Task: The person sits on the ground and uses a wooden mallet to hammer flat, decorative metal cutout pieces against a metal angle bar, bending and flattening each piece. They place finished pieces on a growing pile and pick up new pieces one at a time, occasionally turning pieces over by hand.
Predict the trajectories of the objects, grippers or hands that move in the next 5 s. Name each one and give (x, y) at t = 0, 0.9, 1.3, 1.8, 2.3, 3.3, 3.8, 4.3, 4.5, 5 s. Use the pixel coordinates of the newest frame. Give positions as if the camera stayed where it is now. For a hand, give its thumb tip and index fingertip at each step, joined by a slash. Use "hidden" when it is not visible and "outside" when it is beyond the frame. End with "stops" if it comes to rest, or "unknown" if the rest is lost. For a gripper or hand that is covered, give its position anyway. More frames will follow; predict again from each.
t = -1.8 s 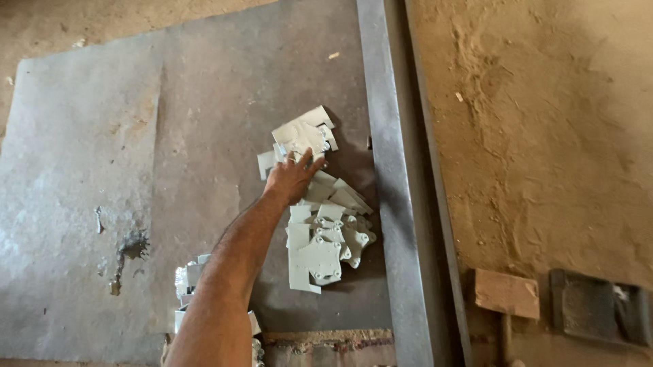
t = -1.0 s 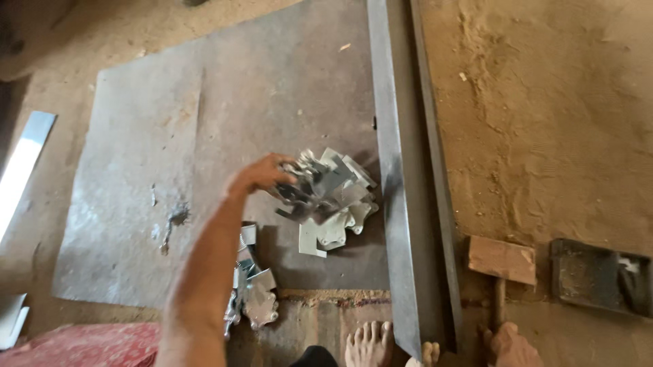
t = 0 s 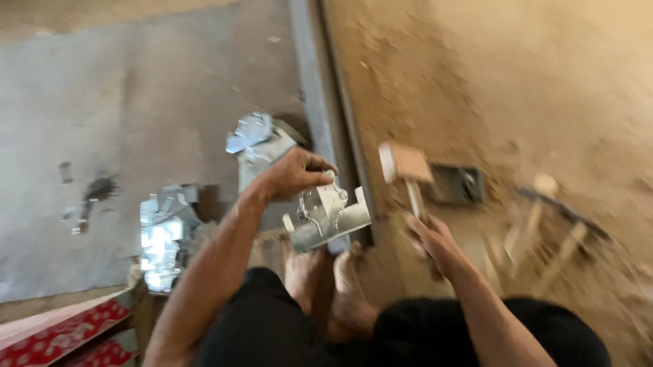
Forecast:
wooden mallet: (406, 167) (406, 115) (390, 172) (357, 167) (437, 149) (381, 190) (383, 173) (405, 179) (379, 190) (377, 203)
shiny silver metal cutout: (330, 216) (310, 155) (313, 165) (311, 163) (315, 167) (322, 185) (318, 186) (316, 186) (286, 191) (226, 203)
left hand: (328, 179)/(333, 172) (319, 175)/(325, 175) (314, 182)/(321, 181) (312, 184)/(320, 183) (312, 187)/(319, 186) (327, 179)/(328, 173) (323, 182)/(326, 173) (324, 183)/(328, 175) (289, 187)/(294, 180) (224, 138)/(227, 153)
right hand: (407, 220)/(409, 229) (380, 168)/(384, 173) (378, 218)/(381, 220) (377, 219)/(385, 226) (403, 210)/(392, 219) (388, 238)/(391, 253) (386, 231)/(390, 243) (400, 228)/(389, 245) (382, 237)/(381, 255) (379, 249)/(378, 257)

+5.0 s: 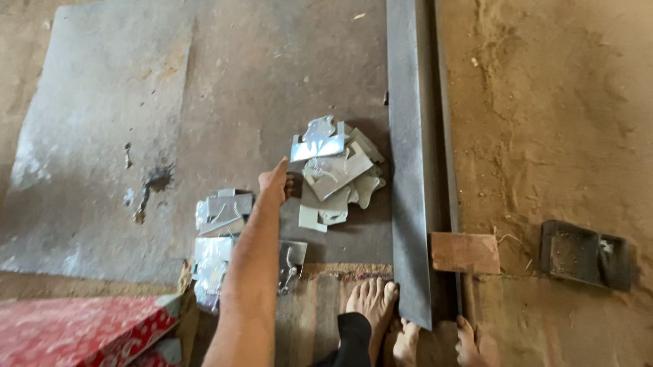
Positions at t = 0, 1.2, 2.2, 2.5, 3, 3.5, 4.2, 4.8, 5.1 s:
wooden mallet: (464, 254) (461, 257) (498, 214) (467, 223) (482, 257) outside (536, 243) (462, 252) (462, 252)
shiny silver metal cutout: (318, 140) (324, 175) (389, 209) (387, 206) (392, 240) (404, 245) (399, 244) (274, 275) hidden
left hand: (290, 152)/(291, 169) (337, 203)/(335, 203) (391, 226)/(400, 225) (391, 225)/(399, 224) (391, 207)/(399, 204) (414, 227)/(414, 208) (414, 225)/(413, 207) (277, 277)/(274, 244) (231, 242)/(216, 230)
right hand: (459, 318)/(455, 325) (459, 322)/(457, 339) (493, 302)/(485, 305) (482, 291)/(471, 309) (479, 324)/(468, 344) (549, 340)/(531, 342) (500, 297)/(481, 309) (462, 316)/(460, 339) (463, 317)/(463, 339)

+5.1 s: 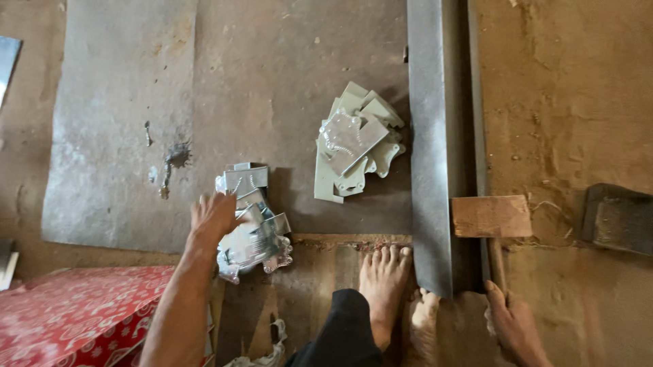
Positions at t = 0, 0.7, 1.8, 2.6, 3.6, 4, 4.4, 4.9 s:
wooden mallet: (492, 219) (490, 219) (501, 216) (560, 155) (501, 223) (525, 211) (646, 244) (524, 196)
shiny silver metal cutout: (350, 140) (355, 140) (387, 162) (424, 168) (419, 194) (419, 209) stops
left hand: (251, 214)/(236, 202) (347, 165)/(340, 176) (393, 183)/(399, 172) (421, 185)/(429, 179) (411, 182)/(412, 178) (440, 178)/(444, 164) (437, 181)/(441, 170) (437, 181)/(441, 172)
right hand: (491, 286)/(491, 308) (491, 286)/(492, 307) (504, 290)/(507, 313) (540, 261)/(534, 272) (505, 291)/(498, 310) (516, 288)/(509, 306) (543, 283)/(535, 301) (537, 266)/(517, 280)

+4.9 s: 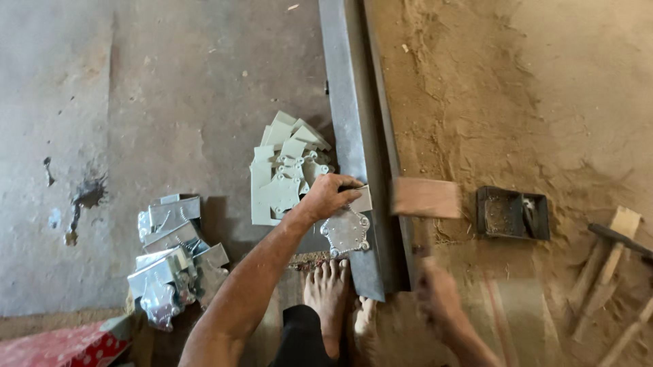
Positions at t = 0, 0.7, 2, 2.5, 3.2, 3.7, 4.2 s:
wooden mallet: (425, 201) (403, 199) (449, 156) (429, 160) (567, 197) (425, 203) (460, 199)
shiny silver metal cutout: (346, 221) (202, 272) (201, 299) stops
grey-green metal cutout: (273, 194) (273, 194) (354, 210) (340, 183) (338, 187) stops
left hand: (358, 195)/(361, 187) (224, 232)/(213, 217) (327, 233)/(320, 216) (351, 208)/(356, 205) (345, 204)/(350, 201) (345, 204)/(348, 203) (343, 207)/(344, 204)
right hand: (442, 257)/(430, 273) (391, 257)/(399, 260) (388, 238)/(396, 240) (418, 244)/(430, 252) (494, 272)/(487, 268) (435, 259)/(435, 254) (447, 249)/(432, 264)

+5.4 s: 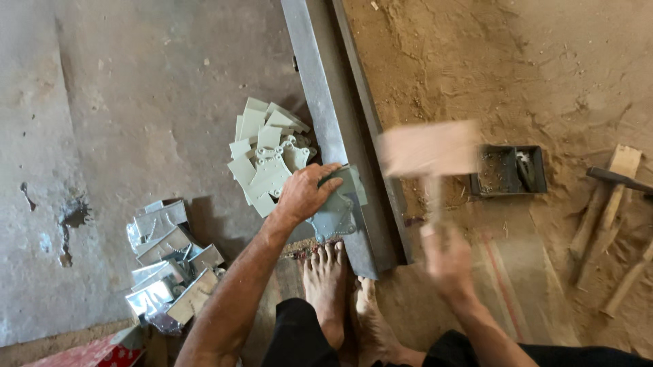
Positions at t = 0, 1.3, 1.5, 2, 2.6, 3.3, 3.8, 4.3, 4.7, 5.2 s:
wooden mallet: (430, 153) (395, 178) (395, 178) (416, 128) (404, 117) (399, 160) (470, 150) (401, 191) (526, 148) (508, 163)
grey-green metal cutout: (335, 204) (212, 262) stops
grey-green metal cutout: (259, 177) (259, 175) (258, 178) (330, 209) (322, 186) (319, 170) (322, 170) (340, 193) (339, 206) (338, 204)
left hand: (340, 181)/(338, 166) (256, 179)/(232, 178) (249, 177)/(236, 176) (323, 230)/(321, 237) (334, 204)/(345, 199) (326, 183)/(331, 177) (327, 181)/(332, 174) (326, 174)/(334, 162) (338, 180)/(341, 165) (337, 180)/(341, 165)
right hand: (435, 229)/(435, 230) (406, 236)/(411, 251) (404, 236)/(410, 249) (386, 228)/(385, 231) (399, 217)/(409, 217) (420, 224)/(418, 237) (427, 221)/(419, 235) (417, 251)/(416, 259) (469, 241)/(460, 243) (446, 230)/(434, 238)

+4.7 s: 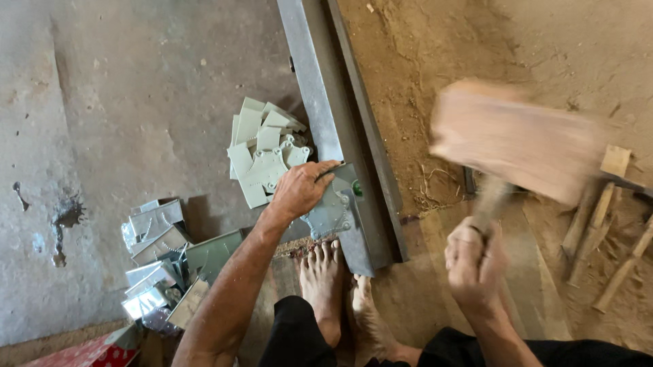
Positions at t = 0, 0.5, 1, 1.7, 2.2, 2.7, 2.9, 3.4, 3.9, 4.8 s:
wooden mallet: (515, 145) (498, 160) (385, 176) (385, 173) (384, 170) (424, 123) (397, 117) (423, 142) (444, 139) (392, 188)
grey-green metal cutout: (334, 202) (332, 199) (295, 227) (198, 314) stops
grey-green metal cutout with green circle: (257, 170) (257, 170) (257, 170) (257, 170) (257, 181) (335, 193) (326, 208) (316, 168) (317, 167) (335, 190)
left hand: (333, 177)/(336, 163) (332, 178)/(336, 163) (303, 201)/(307, 189) (251, 190)/(232, 191) (243, 204)/(240, 201) (309, 230)/(299, 221) (318, 239)/(326, 227) (322, 180)/(321, 172) (322, 179)/(326, 174) (325, 173)/(331, 166)
right hand: (461, 236)/(452, 239) (439, 226)/(428, 234) (396, 237)/(399, 255) (386, 234)/(391, 241) (386, 232)/(390, 247) (374, 221)/(385, 219) (369, 228)/(384, 224) (429, 229)/(432, 235) (431, 224)/(423, 232) (410, 246)/(412, 259)

